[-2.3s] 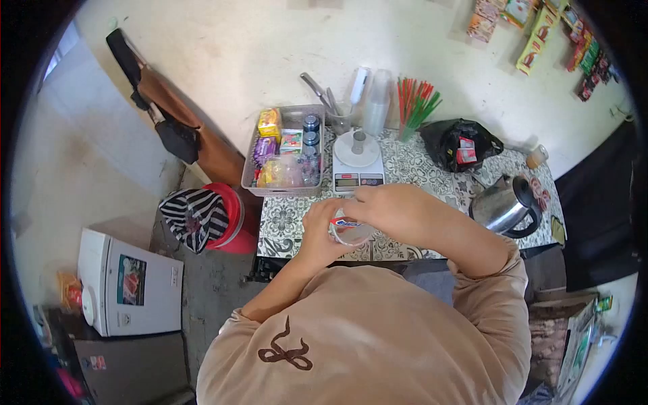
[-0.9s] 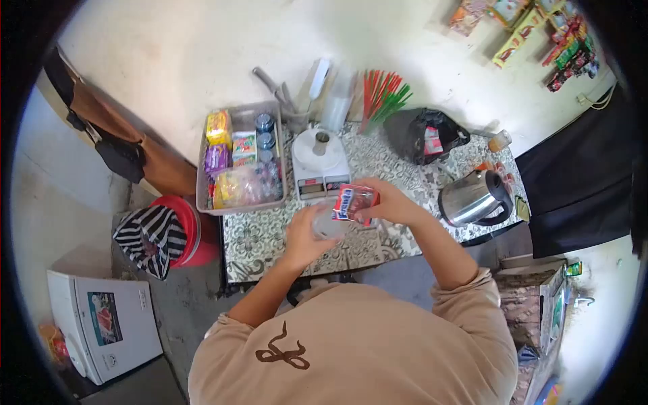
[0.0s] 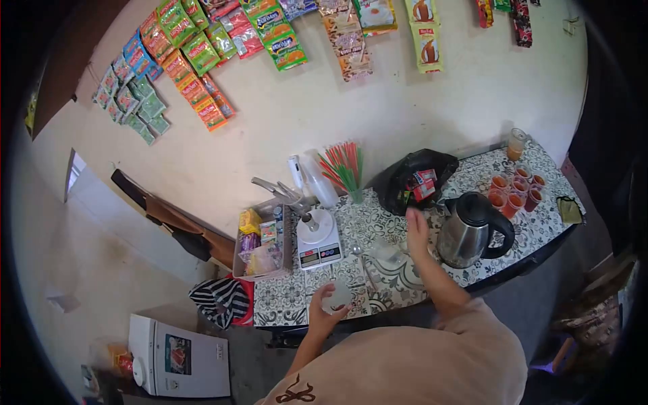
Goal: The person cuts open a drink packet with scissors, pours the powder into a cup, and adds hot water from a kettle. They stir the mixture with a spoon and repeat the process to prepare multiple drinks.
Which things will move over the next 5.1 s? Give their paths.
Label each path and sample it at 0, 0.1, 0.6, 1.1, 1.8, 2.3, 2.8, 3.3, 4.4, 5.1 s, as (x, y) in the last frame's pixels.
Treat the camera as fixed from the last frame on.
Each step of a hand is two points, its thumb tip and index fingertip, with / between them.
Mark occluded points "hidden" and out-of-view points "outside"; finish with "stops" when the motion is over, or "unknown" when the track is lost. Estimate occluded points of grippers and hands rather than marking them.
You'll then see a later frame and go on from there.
clear plastic cup: (337, 297) (339, 299) (400, 282) (410, 286) (415, 287) (407, 291) (400, 290) (396, 288) (328, 305) (283, 308)
steel electric kettle: (473, 231) (473, 231) (470, 231) (477, 238) (458, 283) (436, 289) (432, 288) (430, 285) (448, 226) (448, 229)
left hand: (351, 308)/(332, 287) (351, 309)/(332, 289) (411, 297)/(398, 270) (418, 299)/(405, 271) (421, 303)/(409, 273) (414, 307)/(401, 277) (407, 305)/(394, 277) (405, 303)/(391, 276) (340, 312)/(318, 294) (292, 318)/(280, 297)
right hand: (411, 214)/(409, 212) (417, 259)/(414, 264) (480, 226)/(492, 218) (492, 230)/(495, 214) (460, 280)/(496, 198) (439, 289)/(464, 201) (434, 284)/(462, 196) (433, 277)/(456, 196) (472, 213)/(471, 222) (367, 280)/(379, 273)

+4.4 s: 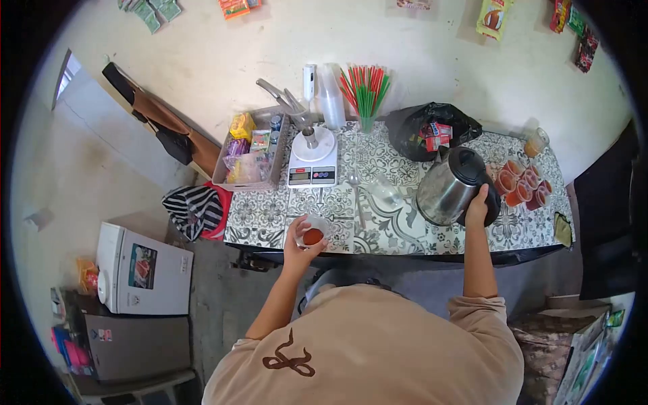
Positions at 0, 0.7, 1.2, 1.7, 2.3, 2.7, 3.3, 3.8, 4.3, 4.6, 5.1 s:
clear plastic cup: (313, 233) (261, 227) (257, 227) (262, 239) (254, 249) (243, 243) (266, 222) (288, 223) (279, 249) (249, 274) (199, 314)
long metal spoon: (357, 199) (357, 199) (357, 199) (357, 199) (357, 189) (331, 192) (281, 200) (277, 225) (272, 253) (241, 277) (178, 292)
left hand: (325, 243)/(305, 218) (269, 239)/(260, 213) (261, 240)/(259, 213) (268, 254)/(262, 225) (265, 265)/(252, 234) (254, 256)/(240, 229) (272, 236)/(265, 208) (301, 234)/(298, 204) (289, 265)/(281, 232) (263, 285)/(245, 262) (211, 316)/(194, 300)
right hand: (482, 184)/(476, 194) (357, 216)/(371, 212) (362, 216)/(371, 216) (359, 216)/(364, 214) (352, 200)/(364, 196) (353, 190)/(360, 189) (282, 206)/(285, 202) (253, 217)/(244, 202) (278, 268)/(277, 256) (250, 279)/(246, 277) (185, 323)/(184, 324)

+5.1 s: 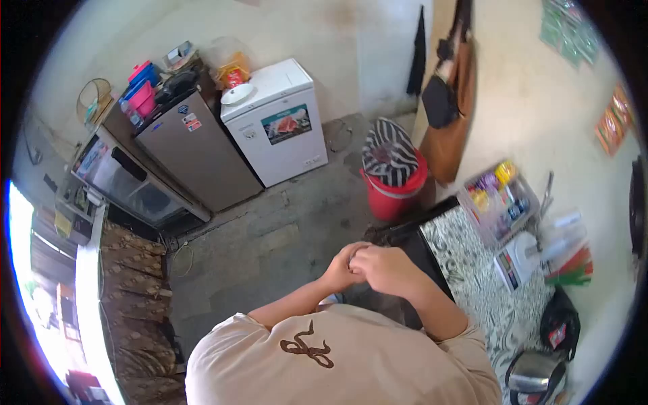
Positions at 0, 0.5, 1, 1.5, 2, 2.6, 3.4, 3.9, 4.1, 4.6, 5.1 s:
clear plastic cup: (355, 260) (281, 193) (273, 151) (311, 108) (352, 102) (359, 100) (373, 139) (358, 124) (357, 121) (363, 123) (364, 127)
long metal spoon: (380, 236) (314, 177) (270, 140) (342, 151) (385, 160) (383, 166) (380, 128) (386, 157) (381, 165) (381, 165) (384, 156)
left hand: (367, 278)/(366, 246) (291, 203)/(283, 182) (280, 158)/(270, 145) (316, 114)/(310, 103) (352, 110)/(356, 98) (354, 103)/(365, 99) (369, 144)/(379, 136) (354, 129)/(363, 122) (353, 127)/(362, 118) (358, 128)/(369, 122) (359, 132)/(371, 126)
right hand: (363, 272)/(360, 270) (274, 187)/(273, 187) (279, 143)/(275, 143) (335, 94)/(333, 95) (389, 160)/(389, 162) (383, 169)/(385, 168) (378, 133)/(380, 130) (387, 157)/(387, 159) (384, 167)/(383, 166) (383, 170)/(382, 168) (385, 162)/(385, 160)

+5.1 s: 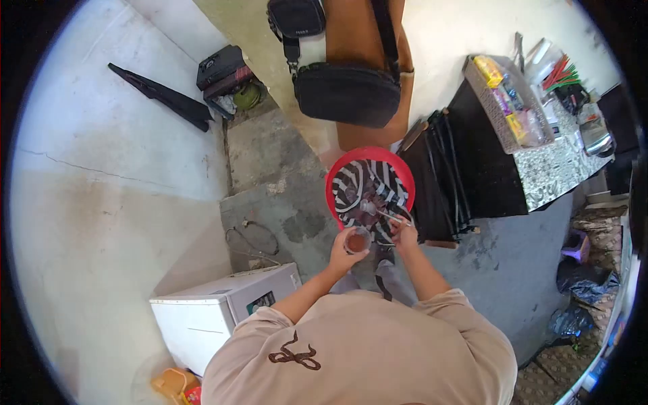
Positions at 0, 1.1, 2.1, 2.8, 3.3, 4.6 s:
clear plastic cup: (356, 241) (350, 226) (456, 285) (562, 260) (600, 205) (604, 151)
long metal spoon: (386, 214) (358, 240) (471, 290) (567, 263) (604, 210) (604, 139)
left hand: (367, 253)/(353, 228) (357, 239)/(350, 216) (451, 301)/(466, 274) (556, 275)/(567, 252) (597, 218)/(604, 195) (605, 154)/(603, 140)
right hand: (404, 217)/(397, 215) (374, 250)/(362, 243) (462, 303)/(474, 290) (552, 321)/(559, 316) (603, 279)/(608, 272) (608, 137)/(605, 130)

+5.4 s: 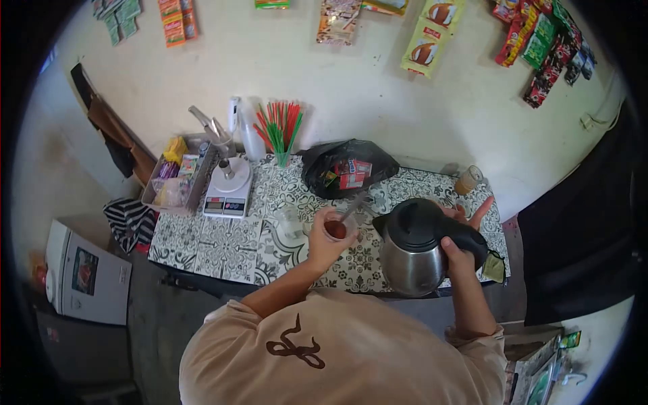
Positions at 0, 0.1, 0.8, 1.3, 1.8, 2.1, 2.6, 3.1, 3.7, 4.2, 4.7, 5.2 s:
clear plastic cup: (338, 227) (347, 232) (358, 241) (355, 238) (351, 238) (348, 240) (339, 242) (292, 229) (274, 236) (405, 276) (445, 269) (447, 256)
steel electric kettle: (421, 247) (423, 249) (423, 252) (416, 247) (413, 245) (415, 245) (415, 246) (375, 246) (350, 223) (343, 221) stops
long metal spoon: (350, 210) (362, 217) (366, 234) (360, 232) (359, 227) (358, 228) (352, 231) (307, 209) (306, 235) (438, 282) (469, 269) (467, 250)
left hand: (356, 234)/(332, 209) (364, 240)/(342, 215) (370, 256)/(352, 227) (368, 253)/(347, 226) (362, 250)/(340, 227) (360, 249)/(338, 227) (353, 250)/(333, 230) (314, 230)/(291, 216) (308, 247)/(285, 220) (426, 299)/(433, 266) (456, 279)/(457, 259) (453, 264)/(453, 245)
right hand: (443, 238)/(489, 199) (441, 240)/(486, 197) (410, 245)/(456, 179) (400, 238)/(447, 168) (395, 237)/(442, 166) (398, 236)/(443, 166) (397, 234)/(443, 170) (388, 233)/(434, 207) (371, 217)/(386, 197) (448, 298)/(455, 253) (448, 277)/(478, 261) (447, 260)/(475, 243)

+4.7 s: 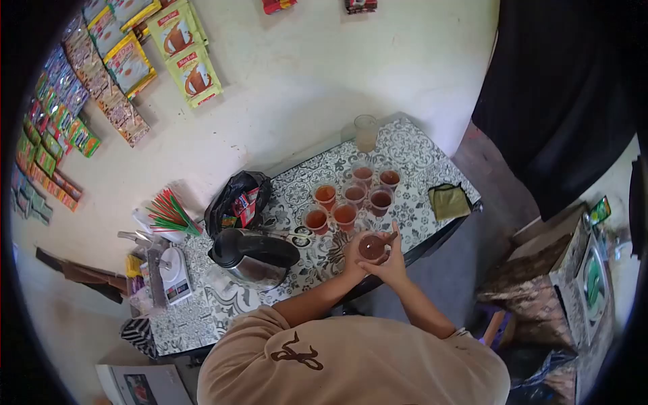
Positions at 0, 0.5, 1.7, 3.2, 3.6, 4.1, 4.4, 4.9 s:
clear plastic cup: (373, 248) (370, 232) (366, 226) stops
long metal spoon: (391, 238) (380, 217) (363, 212) hidden hidden hidden hidden hidden
clear plastic cup: (221, 282) (221, 282) (221, 282) (186, 326) (188, 325) (198, 315) (197, 309) (188, 318)
scissors: (297, 237) (297, 237) (297, 237) (297, 237) (297, 237) (295, 235) (291, 237) (302, 275)
left hand: (383, 257)/(372, 234) (376, 239)/(363, 221) (228, 283)/(214, 276) (187, 335)/(186, 319) (198, 325)/(185, 323) (218, 319)/(199, 311) (218, 309)/(197, 300) (134, 254)/(123, 246)
right hand: (362, 265)/(397, 224) (356, 243)/(385, 204) (370, 216)/(365, 213) (286, 258)/(285, 237) (272, 272)/(264, 262) (296, 252)/(302, 239) (290, 260)/(302, 251) (309, 273)/(310, 276)

